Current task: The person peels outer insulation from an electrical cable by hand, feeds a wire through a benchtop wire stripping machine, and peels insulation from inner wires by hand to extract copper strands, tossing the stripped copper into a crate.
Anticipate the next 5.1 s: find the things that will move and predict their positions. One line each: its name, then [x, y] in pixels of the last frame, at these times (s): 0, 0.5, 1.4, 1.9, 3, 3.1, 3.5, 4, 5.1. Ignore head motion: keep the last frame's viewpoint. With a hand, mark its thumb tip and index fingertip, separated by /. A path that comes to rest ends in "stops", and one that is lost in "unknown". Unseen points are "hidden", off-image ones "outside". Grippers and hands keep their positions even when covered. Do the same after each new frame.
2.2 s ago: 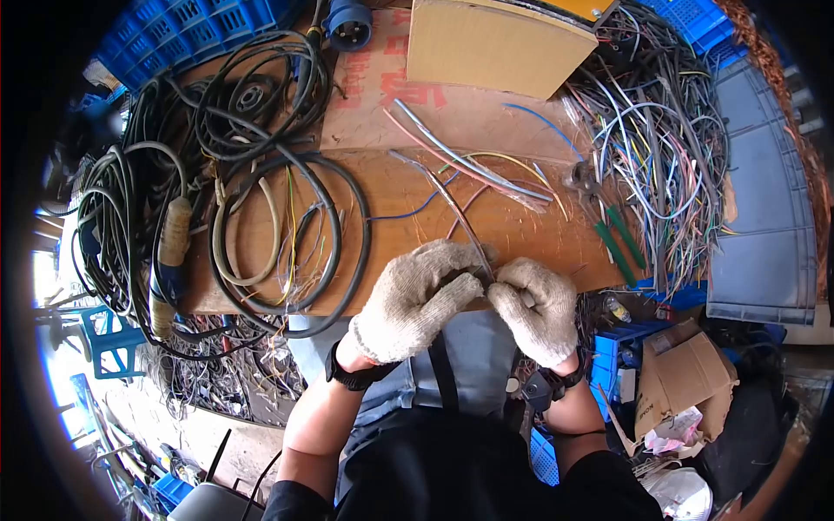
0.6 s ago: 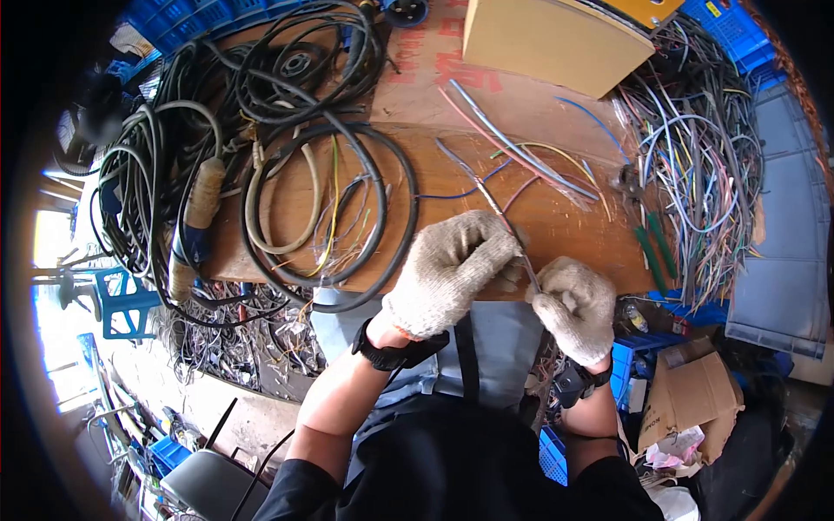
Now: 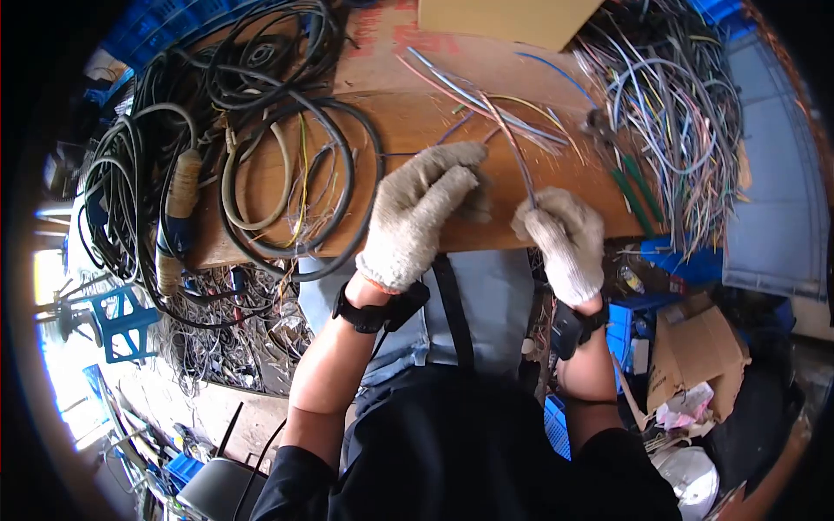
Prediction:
dark slit wire with exposed copper: [516, 150] [514, 156] [500, 166] [488, 165] [450, 138] [452, 138] [470, 139] [489, 140] [468, 136]
left hand: [463, 174]/[478, 155] [464, 178]/[485, 162] [472, 189]/[486, 173] [492, 206]/[497, 199] [486, 193]/[494, 194] [487, 193]/[494, 195] [492, 192]/[495, 202] [490, 206]/[498, 197] [501, 207]/[502, 201]
right hand: [527, 214]/[523, 212] [527, 218]/[517, 212] [517, 228]/[517, 222] [522, 230]/[524, 226] [520, 215]/[513, 208] [520, 220]/[515, 212] [505, 232]/[511, 223] [510, 225]/[515, 214] [522, 222]/[524, 212]

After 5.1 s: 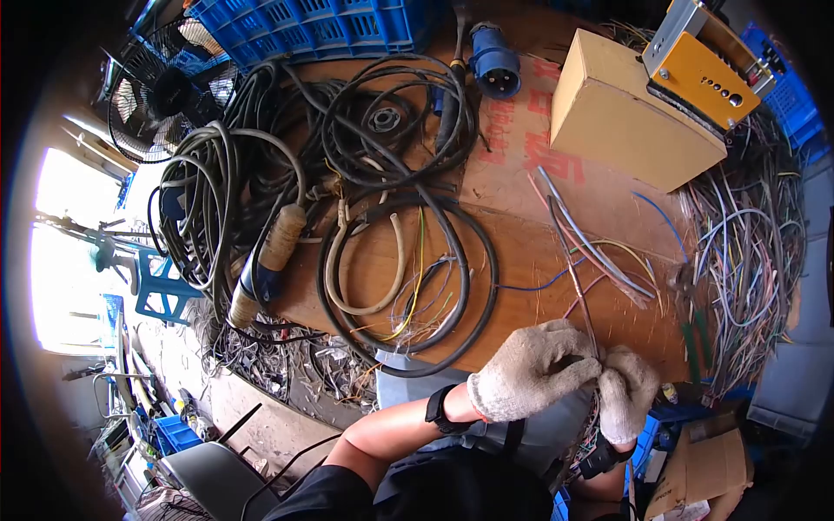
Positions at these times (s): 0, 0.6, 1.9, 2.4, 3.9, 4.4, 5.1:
dark slit wire with exposed copper: [579, 289] [610, 289] [593, 292] [583, 288] [587, 289] [566, 289] [561, 285]

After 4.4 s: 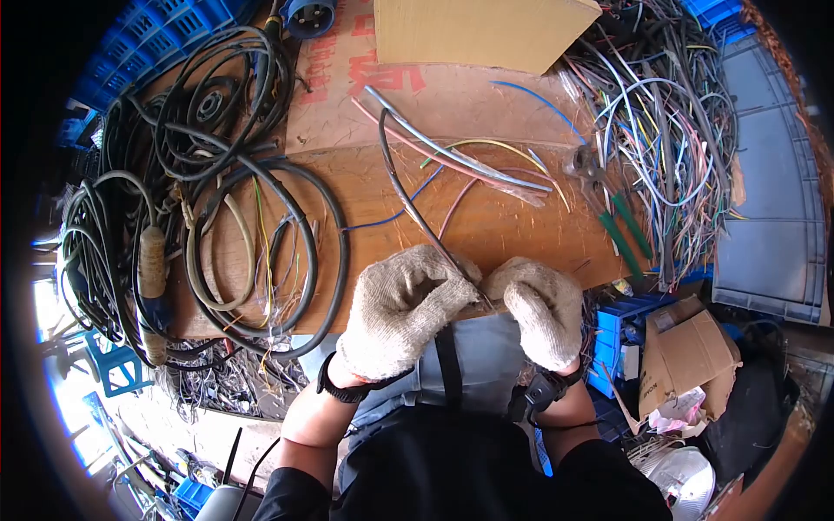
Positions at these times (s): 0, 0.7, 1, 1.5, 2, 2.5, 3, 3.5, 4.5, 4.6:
dark slit wire with exposed copper: [410, 208] [406, 206] [405, 206] [423, 213] [451, 214] [440, 213] [430, 214] [428, 215] [438, 216] [438, 216]
left hand: [465, 289]/[467, 287] [464, 284]/[466, 285] [464, 284]/[467, 286] [469, 293]/[469, 293] [474, 295]/[468, 297] [464, 297]/[471, 297] [464, 301]/[467, 301] [463, 300]/[467, 302] [471, 312]/[473, 304] [470, 314]/[473, 305]
right hand: [509, 288]/[491, 288] [481, 310]/[486, 293] [484, 311]/[486, 294] [491, 315]/[489, 310] [482, 315]/[488, 308] [483, 314]/[492, 309] [482, 316]/[496, 308] [484, 316]/[494, 308] stops

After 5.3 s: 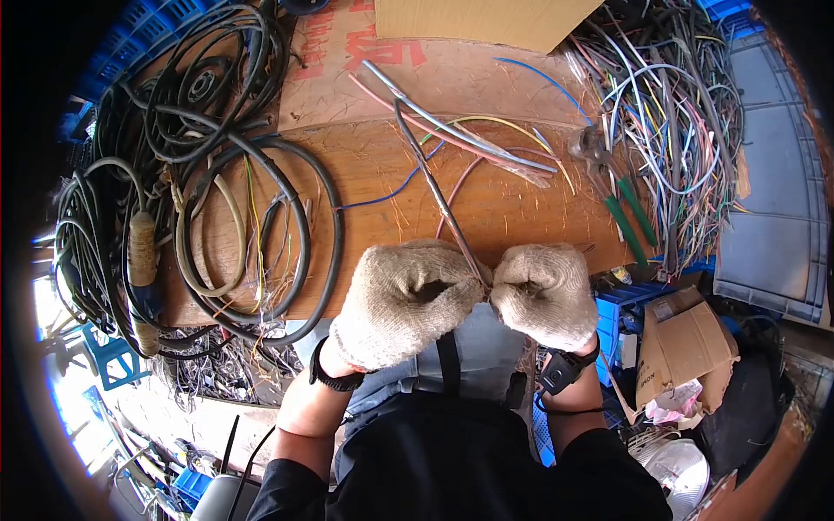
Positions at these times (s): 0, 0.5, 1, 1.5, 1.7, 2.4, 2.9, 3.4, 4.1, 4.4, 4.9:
dark slit wire with exposed copper: [438, 195] [465, 196] [447, 198] [469, 196] [469, 196] [460, 196] [463, 195] [475, 192] [453, 193] [445, 193] [446, 190]
left hand: [473, 294]/[474, 288] [474, 290]/[476, 280] [477, 291]/[476, 287] [475, 289]/[476, 281] [477, 292]/[476, 283] [476, 291]/[473, 289] [473, 290]/[476, 291] [482, 279]/[476, 279] [476, 272]/[471, 276] [468, 267]/[464, 274] [474, 267]/[473, 270]
right hand: [490, 296]/[490, 293] [489, 291]/[495, 284] [494, 298]/[494, 292] [487, 290]/[494, 288] [485, 296]/[496, 288] [487, 298]/[497, 290] [493, 298]/[498, 295] [484, 285]/[494, 277] [498, 282]/[491, 282] [500, 271]/[491, 268] [484, 293]/[487, 287]

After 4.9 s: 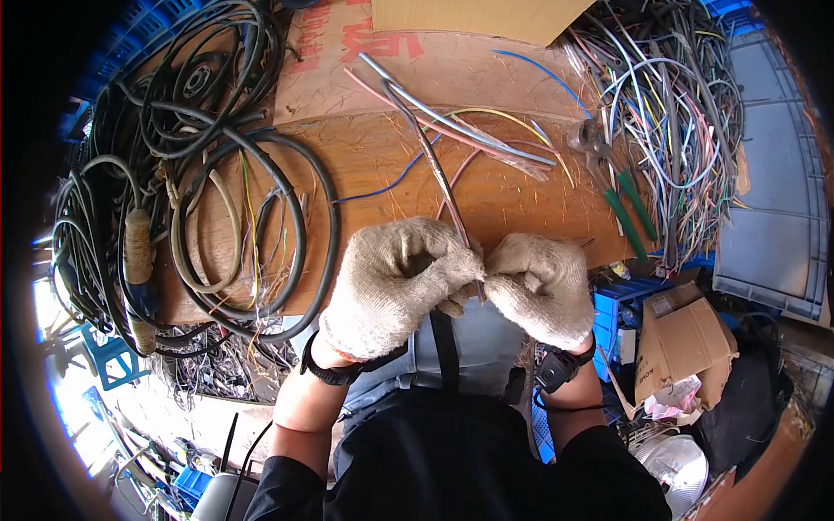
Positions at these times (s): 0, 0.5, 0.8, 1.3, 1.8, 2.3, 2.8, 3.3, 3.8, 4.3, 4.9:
right hand: [483, 287]/[486, 281] [479, 292]/[485, 284] [483, 295]/[486, 288] [482, 294]/[485, 290] [483, 293]/[484, 287] [482, 298]/[482, 291] [477, 299]/[481, 290] [478, 302]/[484, 291] [484, 301]/[483, 295] stops

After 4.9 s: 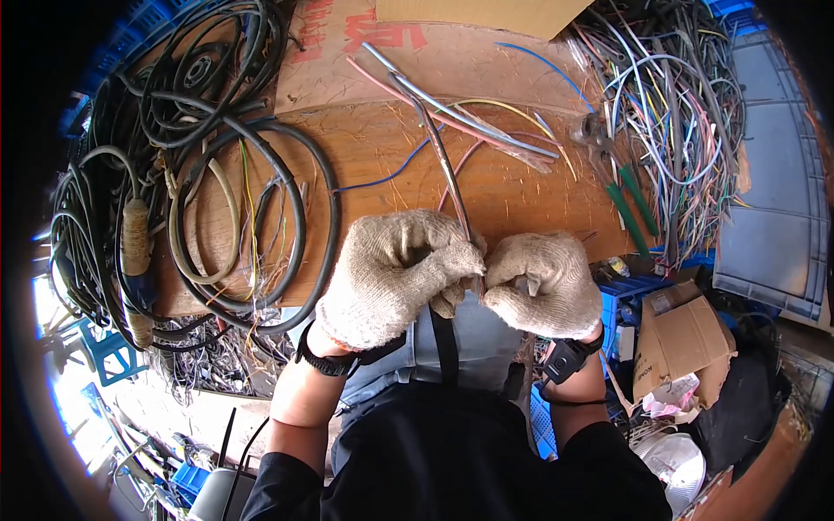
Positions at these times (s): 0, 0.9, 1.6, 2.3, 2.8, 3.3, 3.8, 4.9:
dark slit wire with exposed copper: [450, 173] [452, 172] [441, 171] [435, 171] [433, 170] [431, 167] [421, 167] [420, 179]
right hand: [487, 297]/[484, 288] [484, 295]/[486, 286] [492, 284]/[486, 278] [504, 272]/[499, 267] [537, 222]/[545, 211] [484, 280]/[488, 268] [487, 275]/[494, 267] [516, 254]/[497, 264]

